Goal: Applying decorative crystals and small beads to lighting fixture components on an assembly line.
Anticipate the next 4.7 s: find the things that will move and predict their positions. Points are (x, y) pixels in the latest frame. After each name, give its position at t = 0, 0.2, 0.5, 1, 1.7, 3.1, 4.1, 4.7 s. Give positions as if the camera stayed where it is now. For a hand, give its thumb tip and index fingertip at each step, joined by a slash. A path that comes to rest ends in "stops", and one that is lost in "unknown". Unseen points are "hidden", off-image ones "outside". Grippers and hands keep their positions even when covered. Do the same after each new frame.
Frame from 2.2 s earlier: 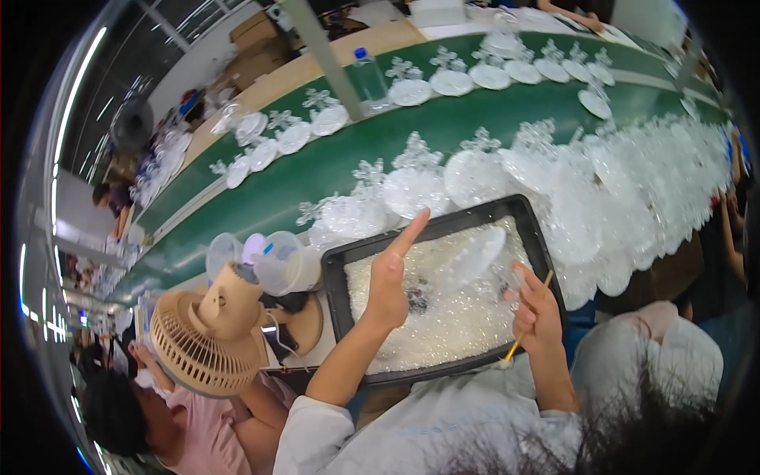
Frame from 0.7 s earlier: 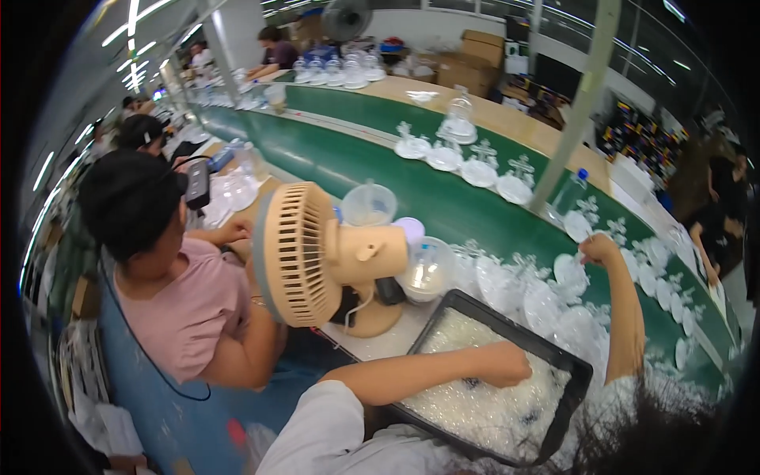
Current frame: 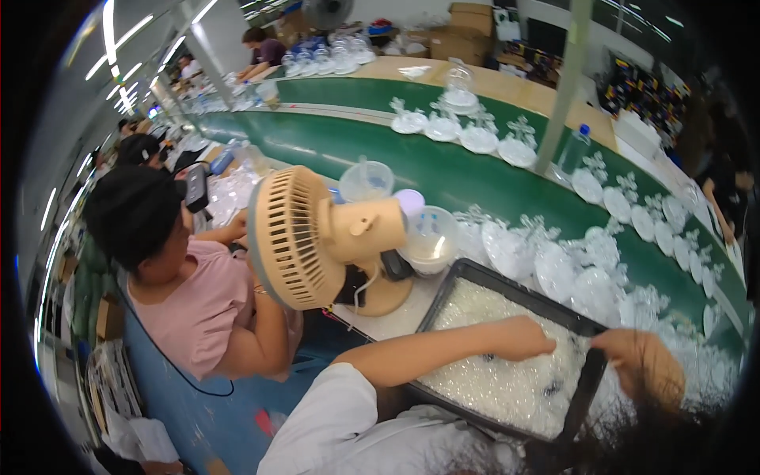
clear plastic jug with blue tape: (429, 240) (429, 240) (429, 240) (429, 240) (430, 253) (429, 277) (431, 270) (426, 244)
thin yellow brush: hidden (564, 445) (560, 431) (553, 410) (544, 385) hidden hidden hidden
left hand: (535, 353)/(538, 349) (530, 351)/(542, 349) (520, 341)/(533, 331) (438, 276)/(415, 231) (431, 299)/(418, 251) (431, 338)/(422, 295) (433, 330)/(422, 292) (426, 308)/(401, 264)
right hand: (615, 359)/(598, 344) (570, 437)/(553, 418) (537, 430)/(526, 413) (528, 395)/(522, 378) (565, 392)/(559, 387) (596, 394)/(595, 397) (591, 407)/(585, 412) (589, 399)/(586, 390)

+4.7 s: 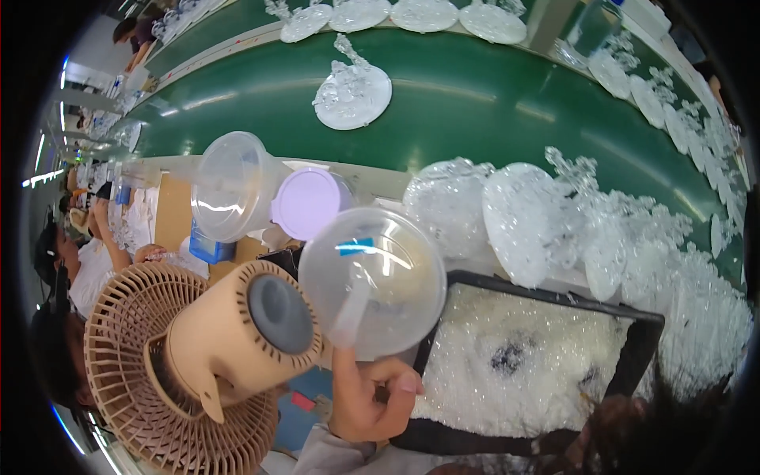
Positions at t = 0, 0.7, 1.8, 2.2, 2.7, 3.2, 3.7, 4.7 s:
clear cross ornament on round base: (353, 94) (353, 94) (473, 106) hidden (583, 471) (587, 408) (580, 402) (574, 420)
left hand: (406, 381)/(342, 316) (537, 432)/(564, 403) (579, 346)/(595, 333) (562, 364)/(575, 350) (548, 355)/(560, 337) (549, 371)/(578, 338) (524, 394)/(558, 330) (526, 395)/(565, 327)
right hand: (627, 414)/(626, 403) (620, 438)/(622, 431) (484, 51)/(504, 47) unknown

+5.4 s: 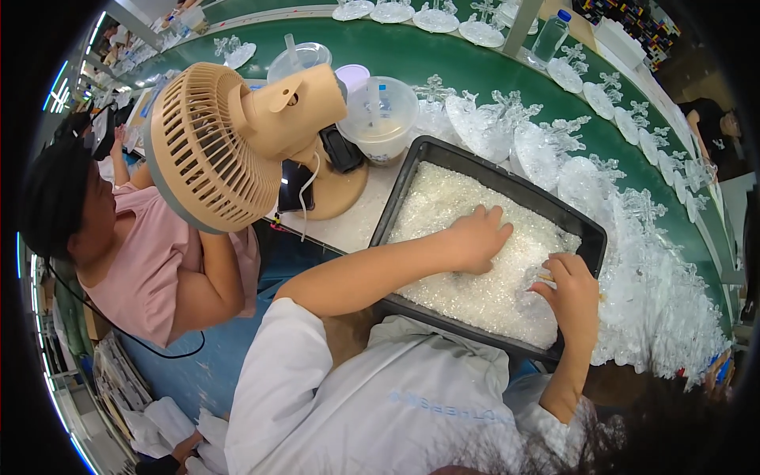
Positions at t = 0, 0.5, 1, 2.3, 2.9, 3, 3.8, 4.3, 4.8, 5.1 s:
thin yellow brush: (546, 280) (559, 277) hidden (555, 341) (554, 347) (555, 347) (554, 352) (564, 351) hidden hidden
clear cross ornament on round base: (531, 275) (534, 282) (542, 263) (564, 264) (565, 258) (572, 259) (562, 260) (567, 258) (579, 259) (614, 258)
left hand: (486, 265)/(504, 228) (495, 287)/(504, 256) (530, 258)/(528, 228) (548, 266)/(572, 229) (540, 275)/(577, 227) (540, 284)/(580, 237) (539, 267)/(573, 211) (548, 272)/(577, 230) (547, 254)/(571, 243) (531, 227)/(535, 226)
right hand: (532, 288)/(551, 264) (546, 274)/(566, 272) (562, 278)/(569, 281) (569, 300)/(579, 289) (575, 304)/(582, 294) (576, 305)/(584, 295) (576, 308)/(584, 300) (579, 304)/(587, 296) (587, 298)/(596, 288) (636, 301)/(646, 289)

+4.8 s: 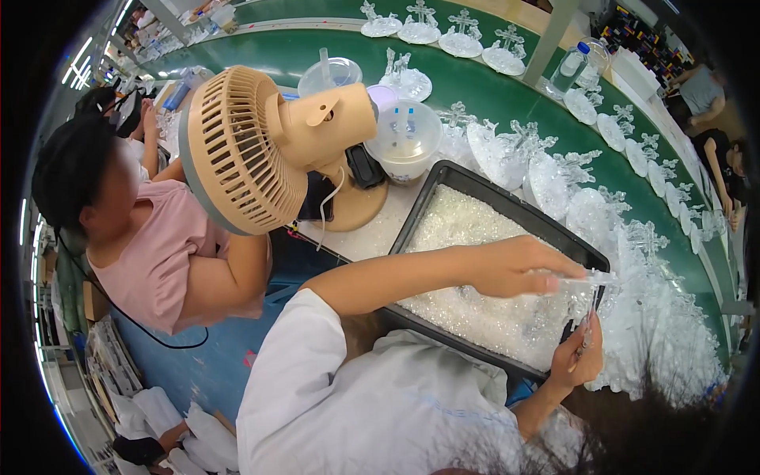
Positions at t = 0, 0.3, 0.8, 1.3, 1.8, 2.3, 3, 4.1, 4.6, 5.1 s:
clear cross ornament on round base: (582, 286) (618, 287) (638, 124) (594, 140) (678, 224) stops
clear cross ornament on round base: (407, 83) (407, 83) (407, 83) (407, 83) (407, 83) (493, 87) (631, 224) (542, 312) (540, 312) (559, 297)
left hand: (552, 280)/(575, 271) (539, 254)/(543, 253) (520, 274)/(528, 277) (513, 266)/(521, 270) (518, 276)/(523, 271) (513, 272)/(523, 259) (513, 295)/(526, 276) (502, 307)/(525, 268) (509, 299)/(535, 255) (525, 294)/(541, 260)
right hand: (587, 323)/(596, 314) (634, 327)/(643, 317) (669, 131)/(674, 125) (615, 137)/(623, 141) (532, 85)/(524, 61) (512, 97)/(507, 90) (657, 236)/(662, 221) (530, 333)/(547, 305) (534, 336)/(547, 301) (549, 317)/(563, 317)

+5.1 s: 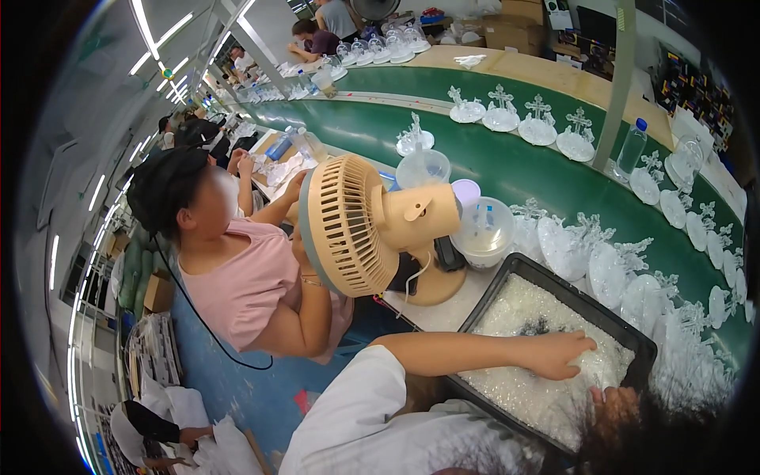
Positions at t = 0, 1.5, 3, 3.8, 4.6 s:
clear cross ornament on round base: (597, 380) (606, 384) (713, 218) (660, 241) (641, 259)
left hand: (573, 377)/(593, 346) (572, 403)/(617, 367) (573, 387)/(578, 385) (573, 366)/(570, 360) (570, 357)/(568, 355)
right hand: (592, 400)/(604, 400) (609, 409)/(624, 397) (737, 244)/(744, 230) (669, 196)/(672, 188) outside

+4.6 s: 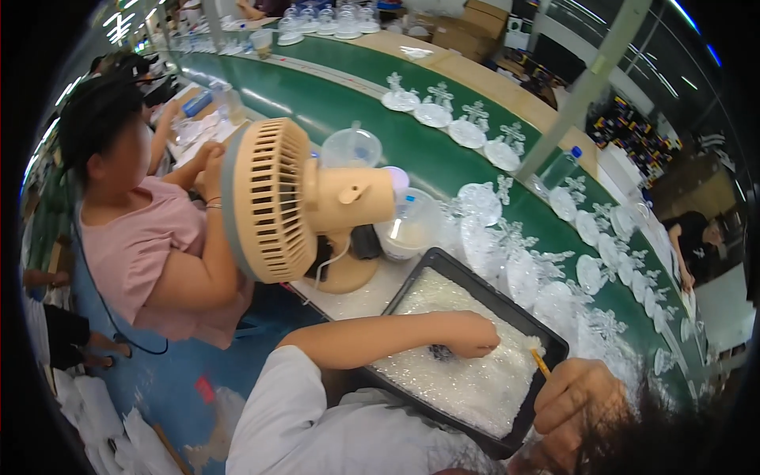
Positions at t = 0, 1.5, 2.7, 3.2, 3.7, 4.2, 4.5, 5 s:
thin yellow brush: (541, 365) hidden hidden hidden hidden hidden (541, 410) (512, 381)
clear cross ornament on round base: (480, 203) (582, 180) (483, 395) (479, 384) (488, 392) (496, 375) (486, 380) (502, 372)
left hand: (485, 351)/(482, 349) (478, 385)/(505, 370) (482, 378)/(498, 355) (476, 378)/(498, 356) (474, 366)/(483, 344) (457, 351)/(477, 333) (456, 365)/(472, 350) (476, 366)/(494, 348)
right hand: outside/(545, 463) (615, 180)/(619, 186) (509, 386)/(520, 366) (498, 407)/(511, 389) (494, 390)/(503, 374) (481, 411)/(489, 378) (479, 421)/(479, 395) (495, 378)/(520, 373)

